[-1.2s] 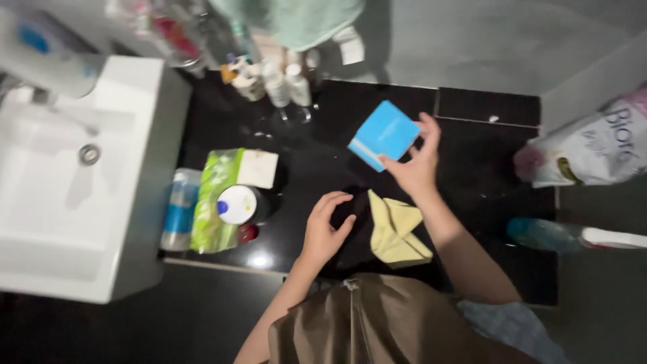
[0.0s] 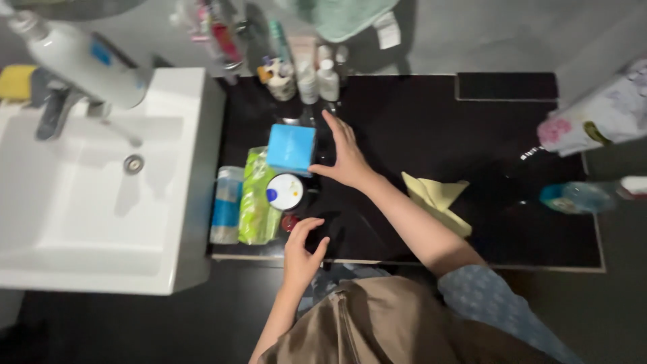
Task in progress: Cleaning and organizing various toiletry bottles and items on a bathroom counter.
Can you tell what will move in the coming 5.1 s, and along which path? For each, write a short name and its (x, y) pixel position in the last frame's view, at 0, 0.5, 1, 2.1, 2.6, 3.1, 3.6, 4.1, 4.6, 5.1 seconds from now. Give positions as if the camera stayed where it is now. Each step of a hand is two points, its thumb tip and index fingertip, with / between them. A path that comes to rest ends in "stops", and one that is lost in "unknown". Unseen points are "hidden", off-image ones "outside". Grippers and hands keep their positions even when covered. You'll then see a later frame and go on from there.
black rectangular tile: (505, 86) (505, 86) (520, 87) (510, 93) (492, 121) (453, 190) (370, 225) (346, 222) (335, 223) (338, 217)
left hand: (327, 239)/(321, 221) (426, 183)/(429, 163) (433, 181)/(431, 163) (424, 176)/(420, 157) (408, 148)/(410, 141) (415, 227)/(393, 173) (332, 247)/(314, 211) (302, 264)/(291, 229) (293, 270)/(283, 235) (291, 271)/(276, 233)
right hand: (314, 167)/(329, 112) (490, 137)/(513, 114) (497, 101)/(494, 69) (483, 114)/(477, 75) (468, 145)/(457, 100) (438, 219)/(420, 172) (354, 239)/(354, 197) (325, 213)/(350, 186) (315, 204)/(347, 182) (316, 201)/(348, 179)

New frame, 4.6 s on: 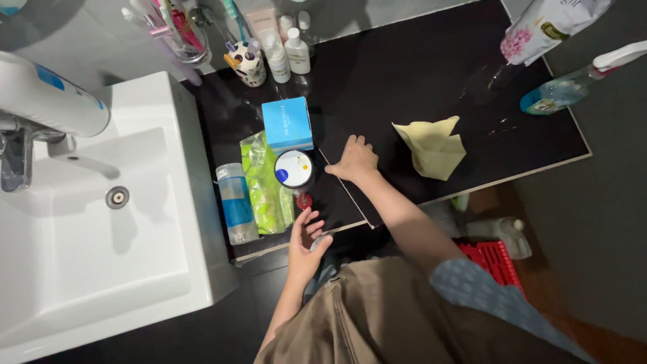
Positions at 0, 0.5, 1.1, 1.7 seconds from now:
black rectangular tile: (357, 181) (358, 174) (354, 165) (354, 165)
left hand: (330, 238)/(310, 208) (330, 240)/(302, 208) (340, 234)/(319, 202) (399, 185)/(384, 157)
right hand: (329, 171)/(353, 140) (329, 168)/(354, 137) (346, 139)/(368, 119) (550, 20)/(593, 14)

